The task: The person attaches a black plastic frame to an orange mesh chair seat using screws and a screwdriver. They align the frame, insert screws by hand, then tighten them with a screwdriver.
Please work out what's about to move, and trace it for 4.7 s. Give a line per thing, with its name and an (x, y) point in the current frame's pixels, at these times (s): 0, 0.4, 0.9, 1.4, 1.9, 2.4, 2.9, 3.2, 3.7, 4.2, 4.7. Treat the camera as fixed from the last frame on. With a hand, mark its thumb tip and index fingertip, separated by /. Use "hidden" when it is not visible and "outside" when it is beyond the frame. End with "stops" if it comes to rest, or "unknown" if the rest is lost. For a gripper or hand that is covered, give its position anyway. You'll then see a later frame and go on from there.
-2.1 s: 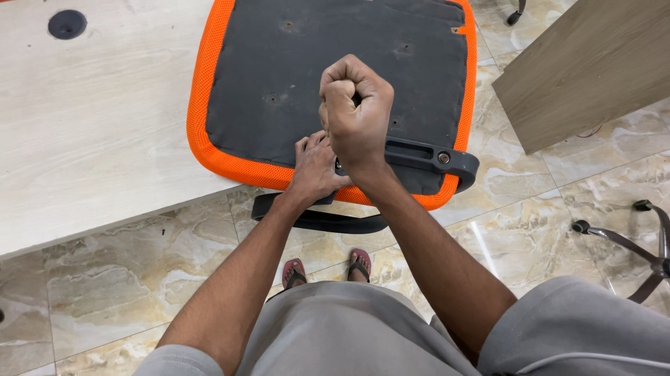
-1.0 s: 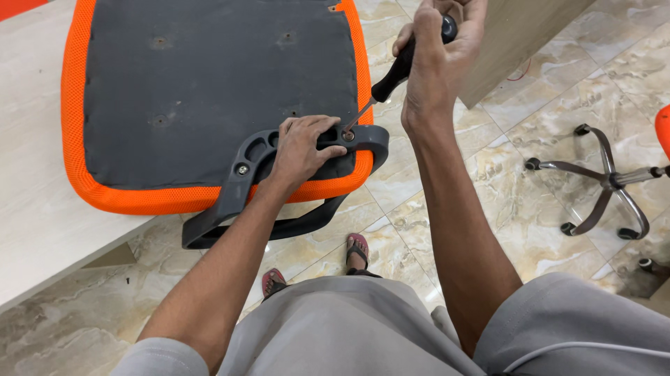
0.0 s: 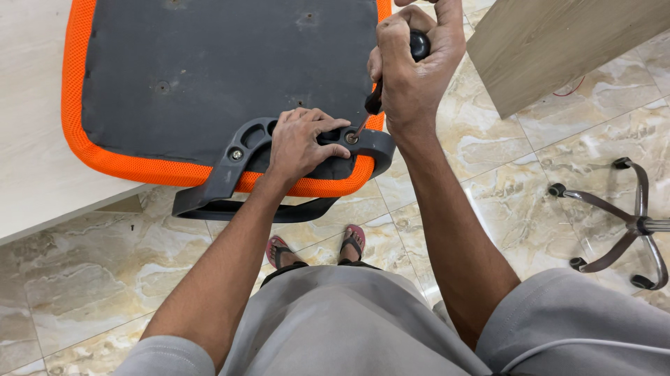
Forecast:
black-handled screwdriver: (376, 98) (373, 99) (370, 94) (359, 96) (353, 87) (343, 78) (352, 81) (336, 86) (318, 106) (328, 95) (328, 111)
orange mesh chair seat: (230, 66) (230, 66) (230, 66) (230, 66) (207, 82) (223, 73) (218, 86) (231, 89) (247, 101) stops
black plastic armrest frame: (270, 139) (270, 139) (270, 139) (270, 139) (263, 144) (272, 141) (275, 152) (274, 152) (278, 160) (284, 163) (284, 163)
metal screw: (237, 154) (237, 154) (237, 154) (237, 154) (212, 160) (223, 160) (225, 172) (226, 172) (231, 179) (236, 182) (236, 182)
metal screw: (352, 138) (350, 140) (351, 140) (346, 146) (331, 148) (339, 139) (340, 146) (341, 157) (348, 170) (344, 164) (358, 176)
left hand: (350, 156)/(346, 126) (350, 157)/(345, 127) (350, 157)/(345, 126) (342, 157)/(337, 125) (282, 144)/(277, 161) (293, 123)/(283, 172) (292, 127)/(283, 173) (279, 132)/(261, 178) (275, 140)/(257, 184) stops
right hand: (396, 21)/outside (387, 23)/outside (372, 37)/(377, 18) (359, 35)/(350, 40) (383, 24)/(353, 44) (343, 32)/(332, 17) (346, 66)/(348, 23) (313, 69)/(324, 14) (304, 85)/(296, 38) (298, 62)/(301, 31) (303, 74)/(296, 36)

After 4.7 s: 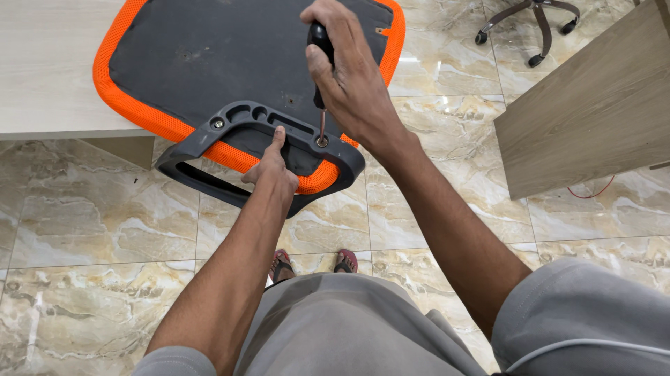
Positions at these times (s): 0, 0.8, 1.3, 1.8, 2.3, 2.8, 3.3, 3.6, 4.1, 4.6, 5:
black-handled screwdriver: (319, 92) (327, 86) (329, 90) (300, 80) (317, 88) (321, 82) (301, 82) (326, 86) (320, 96) (323, 94) (313, 101)
left hand: (284, 128)/(255, 168) (275, 135)/(286, 139) (278, 142)/(285, 149) (280, 136)/(288, 143) (278, 137)/(287, 146) (281, 140)/(289, 147) stops
right hand: (304, 53)/(305, 19) (329, 18)/(327, 55) (334, 15)/(318, 45) (301, 16)/(283, 65) (310, 24)/(298, 59) (311, 18)/(308, 54) (261, 55)/(281, 97) (313, 25)/(308, 63) (291, 35)/(314, 80) (299, 41)/(299, 74) (286, 36)/(298, 82)

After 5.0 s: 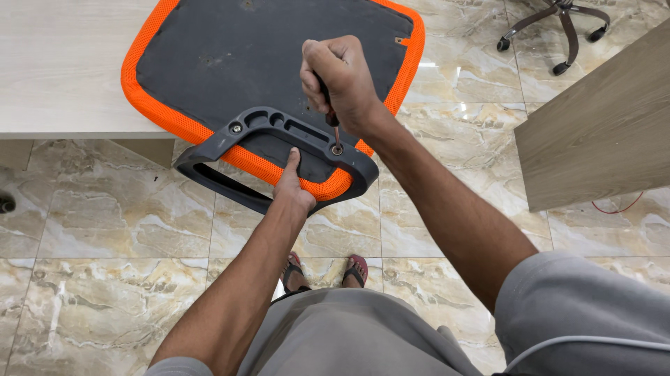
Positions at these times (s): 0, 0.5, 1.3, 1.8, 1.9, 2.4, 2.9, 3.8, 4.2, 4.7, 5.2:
black-handled screwdriver: (330, 107) (327, 107) (327, 76) (316, 90) (316, 90) (304, 80) (300, 88) (295, 84) (284, 89) (284, 97) (308, 87)
orange mesh chair seat: (275, 73) (279, 75) (288, 75) (311, 84) (317, 86) (330, 86) (336, 88) (335, 86) (336, 90) (338, 89) (333, 90)
black plastic armrest frame: (284, 131) (285, 130) (291, 132) (323, 139) (330, 140) (342, 140) (339, 140) (349, 139) (328, 138) (323, 140) (343, 142)
metal screw: (237, 127) (238, 127) (244, 128) (276, 137) (285, 137) (297, 139) (291, 131) stops
metal screw: (337, 149) (338, 151) (341, 152) hidden hidden hidden hidden (402, 163) hidden hidden hidden
left hand: (296, 147)/(303, 154) (297, 148)/(306, 153) (301, 147)/(316, 157) (252, 132)/(272, 150) (256, 131)/(272, 148) (272, 139)/(282, 144) stops
right hand: (308, 44)/(317, 88) (296, 60)/(308, 100) (297, 39)/(300, 74) outside/(315, 25) outside/(319, 29) (314, 5)/(305, 41) (301, 21)/(296, 56) (279, 24)/(281, 58) (263, 43)/(274, 74) (263, 39)/(270, 74) (305, 25)/(306, 57)

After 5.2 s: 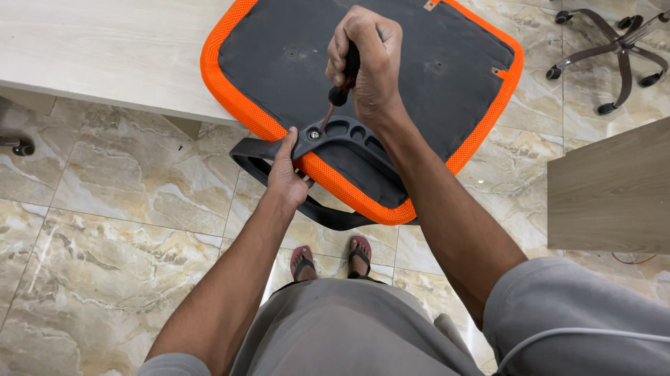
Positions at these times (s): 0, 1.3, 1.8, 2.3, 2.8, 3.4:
black-handled screwdriver: (342, 86) (330, 89) (330, 90) (329, 91) (335, 82) (323, 93)
right hand: (352, 20)/(345, 55) (330, 30)/(327, 65) (332, 29)/(328, 64) (329, 34)/(325, 65) (324, 28)/(318, 62) (322, 23)/(322, 67)

